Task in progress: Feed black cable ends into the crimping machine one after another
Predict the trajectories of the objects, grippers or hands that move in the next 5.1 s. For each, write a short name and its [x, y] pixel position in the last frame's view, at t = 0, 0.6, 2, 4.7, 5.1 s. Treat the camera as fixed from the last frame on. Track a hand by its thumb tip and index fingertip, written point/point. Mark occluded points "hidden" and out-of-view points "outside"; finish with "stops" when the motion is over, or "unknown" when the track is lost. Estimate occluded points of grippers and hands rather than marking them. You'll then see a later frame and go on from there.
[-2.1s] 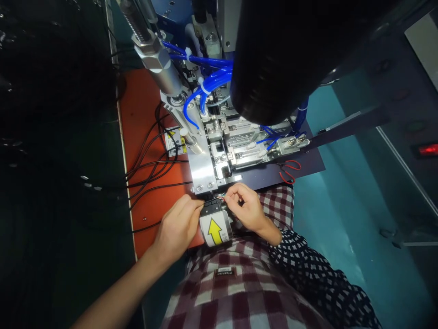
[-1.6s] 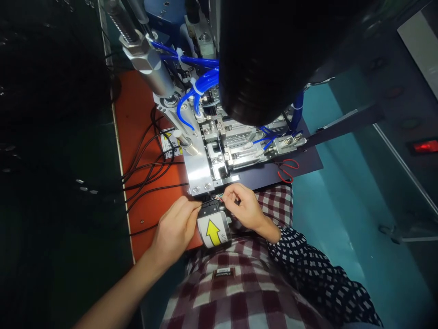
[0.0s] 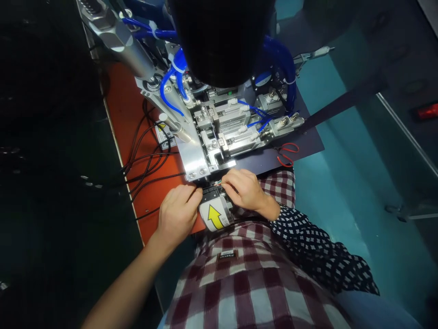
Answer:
bundle of black cables: hidden hidden hidden [18, 316] outside
left hand: [196, 196]/[204, 192] [196, 196]/[203, 192] [208, 197]/[215, 184] [55, 321]/outside outside

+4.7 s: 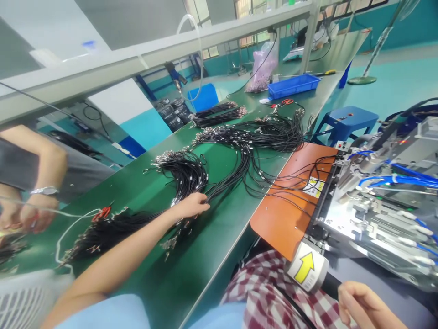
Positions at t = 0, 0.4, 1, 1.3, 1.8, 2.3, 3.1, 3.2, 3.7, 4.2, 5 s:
bundle of black cables: [211, 194] [216, 192] [257, 205] [272, 206] [266, 192] [260, 192] [263, 238] [264, 239] [266, 233] [267, 233] [260, 239]
left hand: [210, 207]/[205, 209] [227, 200]/[222, 207] [262, 211]/[264, 219] [235, 194]/[235, 188] [255, 182]/[255, 166] [258, 183]/[253, 167] [262, 250]/[273, 247] [267, 252]/[278, 254] [262, 241]/[272, 250] [261, 243]/[268, 246] [298, 312]/[302, 317]

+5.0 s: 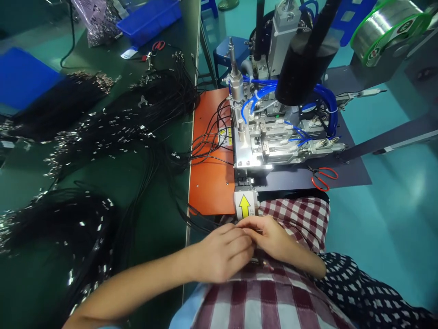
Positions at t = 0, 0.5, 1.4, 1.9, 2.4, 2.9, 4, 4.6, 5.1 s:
bundle of black cables: [198, 222] [197, 208] stops
black cable with stripped end: hidden [230, 217] [236, 196] [241, 192] [241, 193] [241, 192] [242, 193] stops
left hand: [246, 254]/[251, 251] [219, 214]/[225, 207] [243, 199]/[247, 193] [248, 195]/[250, 193] [245, 195]/[249, 195] [244, 195]/[248, 197] [244, 198]/[248, 197] [245, 198]/[248, 198] [252, 194]/[248, 196]
right hand: [244, 229]/[236, 231] [254, 228]/[253, 232] [252, 194]/[250, 196] [252, 191]/[253, 193] [262, 187]/[259, 187] [256, 188]/[255, 193] [254, 193]/[254, 197] [251, 195]/[253, 199] [249, 199]/[251, 203]

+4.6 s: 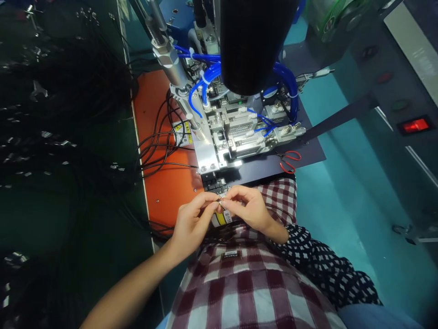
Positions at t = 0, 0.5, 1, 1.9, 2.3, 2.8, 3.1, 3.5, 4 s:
black cable with stripped end: [213, 202] [213, 204] [212, 200] [212, 201] [213, 201] [215, 204] [212, 190] [213, 185] [214, 184]
left hand: [216, 205]/[220, 203] [223, 200]/[220, 202] [219, 198]/[217, 200] [220, 198]/[217, 202] [220, 199]/[217, 203] [222, 205]/[219, 202] [209, 192]/[214, 190] [206, 190]/[217, 184] [209, 191]/[219, 183]
right hand: [222, 202]/[225, 204] [221, 204]/[224, 208] [223, 198]/[224, 200] [222, 199]/[224, 202] [224, 200]/[223, 205] [224, 200]/[230, 205] [227, 181]/[231, 186] [225, 179]/[228, 183] [225, 178]/[228, 183]

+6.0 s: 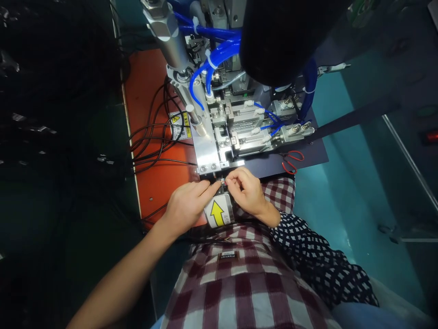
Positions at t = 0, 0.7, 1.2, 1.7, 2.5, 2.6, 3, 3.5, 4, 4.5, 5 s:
black cable with stripped end: [214, 184] [214, 184] [213, 185] [213, 184] [212, 184] [213, 184] [213, 184] [213, 184] [212, 184] [207, 185] [199, 186]
left hand: [210, 193]/[219, 183] [210, 191]/[219, 183] [209, 192]/[218, 183] [209, 190]/[217, 184] [206, 189]/[217, 183] [207, 189]/[217, 183] [206, 189]/[217, 183] [207, 189]/[218, 183] [207, 190]/[218, 183] [199, 193]/[208, 187] [178, 194]/[190, 188]

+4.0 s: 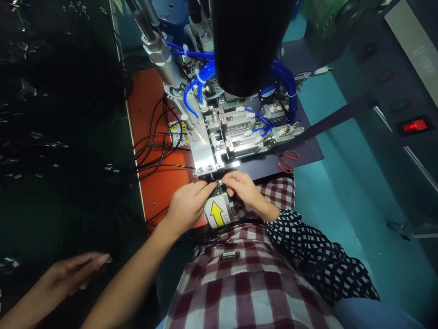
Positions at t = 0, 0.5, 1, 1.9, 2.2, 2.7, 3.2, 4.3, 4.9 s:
black cable with stripped end: [211, 186] [206, 187] [198, 189] [211, 185] [211, 185] [211, 185] [211, 185] [195, 190] [188, 171]
left hand: [206, 191]/[216, 185] [198, 195]/[207, 189] [179, 197]/[190, 191] [212, 194]/[220, 184] [213, 194]/[220, 184] [212, 195]/[221, 184] [211, 195]/[221, 184] [180, 211]/[184, 192] [173, 185]/[183, 170]
right hand: [222, 179]/[224, 183] [221, 179]/[224, 182] [223, 178]/[224, 183] [224, 178]/[226, 184] [224, 182]/[225, 184] [224, 183]/[225, 185] [223, 179]/[224, 182] [233, 176]/[231, 179] [247, 180]/[245, 183]

